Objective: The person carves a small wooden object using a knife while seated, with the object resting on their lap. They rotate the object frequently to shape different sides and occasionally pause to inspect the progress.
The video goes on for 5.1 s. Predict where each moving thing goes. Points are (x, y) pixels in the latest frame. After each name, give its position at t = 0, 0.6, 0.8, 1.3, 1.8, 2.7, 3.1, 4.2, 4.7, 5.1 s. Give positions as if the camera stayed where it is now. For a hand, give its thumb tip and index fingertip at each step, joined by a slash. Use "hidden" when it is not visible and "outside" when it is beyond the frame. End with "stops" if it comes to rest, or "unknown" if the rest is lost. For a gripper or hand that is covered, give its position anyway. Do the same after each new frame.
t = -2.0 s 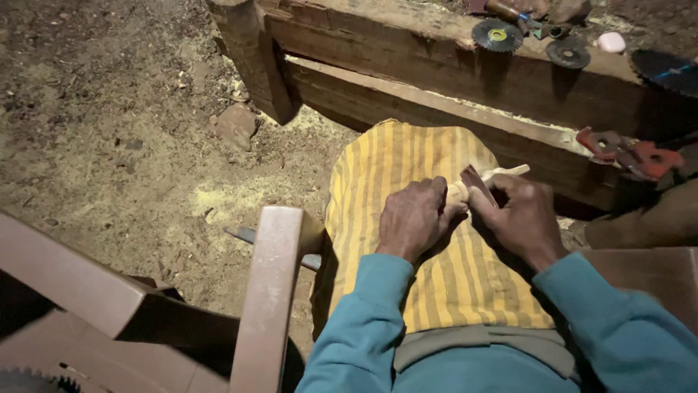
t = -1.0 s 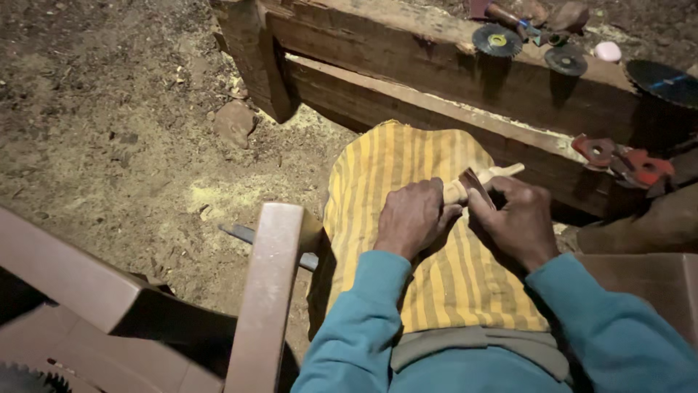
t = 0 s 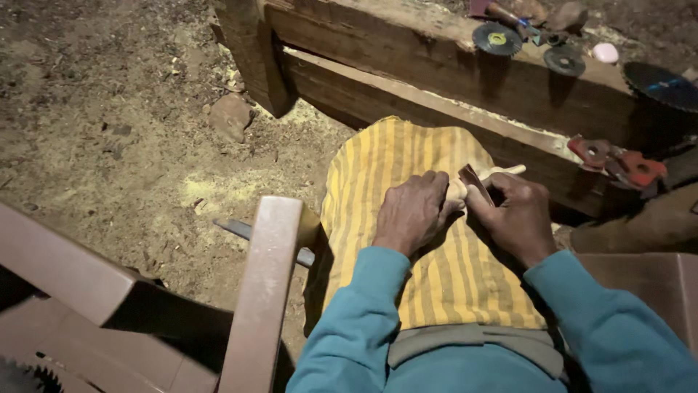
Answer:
left hand: (464, 204)/(441, 191) (461, 198)/(438, 170) (464, 209)/(442, 179) (464, 206)/(442, 186) (465, 202)/(440, 190) (461, 204)/(439, 187) stops

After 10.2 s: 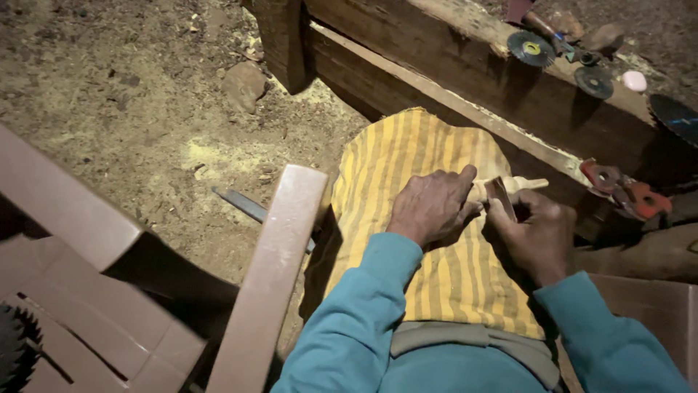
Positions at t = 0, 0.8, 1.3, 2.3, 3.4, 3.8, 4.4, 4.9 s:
right hand: (491, 194)/(503, 201) (500, 195)/(510, 198) (493, 200)/(504, 203) (486, 191)/(503, 195) (484, 199)/(501, 201) (486, 205)/(503, 204) stops

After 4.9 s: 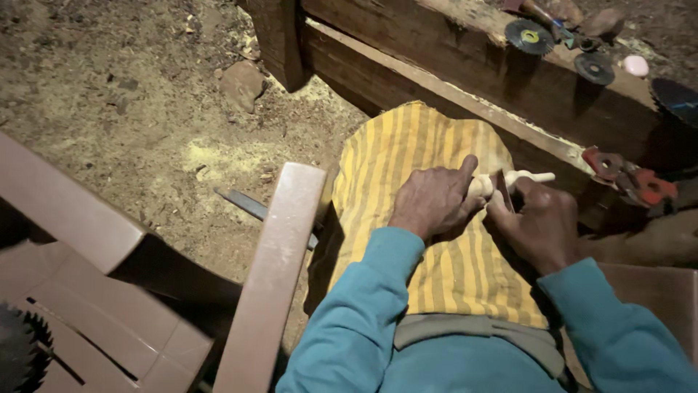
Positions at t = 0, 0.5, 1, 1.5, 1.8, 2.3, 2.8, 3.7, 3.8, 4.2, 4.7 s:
folded brown sandpaper: (502, 188) (502, 187) (502, 179) (506, 185) (504, 187) (526, 179) (511, 187) (503, 192) (500, 179) (495, 173) (501, 181)
left hand: (485, 198)/(468, 169) (483, 204)/(465, 174) (482, 202)/(471, 166) (486, 209)/(470, 178) (486, 210)/(469, 179) (486, 207)/(469, 177) (482, 204)/(465, 177) (481, 208)/(470, 180) (478, 209)/(474, 177) stops
right hand: (492, 199)/(507, 195) (491, 192)/(509, 195) (496, 187)/(509, 181) (498, 192)/(507, 179) (496, 192)/(503, 181) (519, 171)/(517, 169) (504, 187)/(511, 181) (493, 192)/(507, 191) (491, 182)/(502, 185) (486, 178)/(497, 175) (492, 182)/(506, 182)

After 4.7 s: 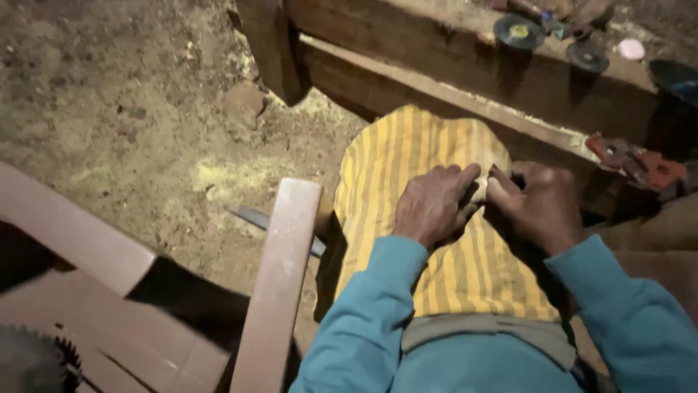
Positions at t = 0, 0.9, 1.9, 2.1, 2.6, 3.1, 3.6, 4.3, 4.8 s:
folded brown sandpaper: (499, 177) (501, 173) (501, 173) (505, 179) (502, 175) (509, 183) (503, 174) (522, 167) (516, 171)
left hand: (483, 198)/(475, 175) (486, 202)/(466, 185) (484, 205)/(467, 176) (485, 202)/(467, 174) (485, 201)/(463, 186) (487, 201)/(463, 177) (486, 203)/(464, 178) (484, 204)/(455, 186) (484, 204)/(456, 185)
right hand: (490, 178)/(505, 177) (491, 174)/(508, 175) (491, 173)/(502, 173) (493, 181)/(507, 173) (491, 174)/(503, 174) (498, 181)/(509, 180) (495, 174)/(505, 174) (514, 170)/(506, 152) (507, 174)/(507, 179)

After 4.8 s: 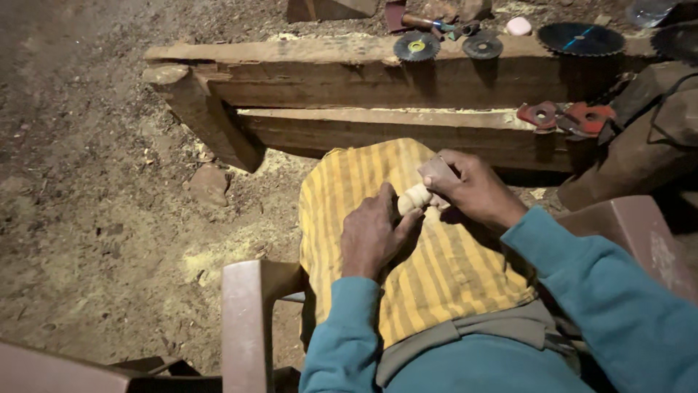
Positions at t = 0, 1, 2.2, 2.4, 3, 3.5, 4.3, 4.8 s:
folded brown sandpaper: (436, 172) (425, 183) (435, 180) (432, 184) (419, 184) (421, 187) (416, 173) (421, 184)
left hand: (419, 212)/(390, 202) (417, 214)/(389, 201) (416, 215)/(389, 202) (415, 215)/(389, 205) (416, 218)/(393, 199) (412, 213)/(397, 196) (411, 210)/(404, 194) (416, 215)/(398, 196)
right hand: (428, 178)/(433, 181) (424, 186)/(429, 183) (430, 181)/(433, 179) (427, 185)/(432, 187) (413, 186)/(426, 186) (416, 190)/(424, 186) (407, 177)/(419, 174) (414, 188)/(423, 182)

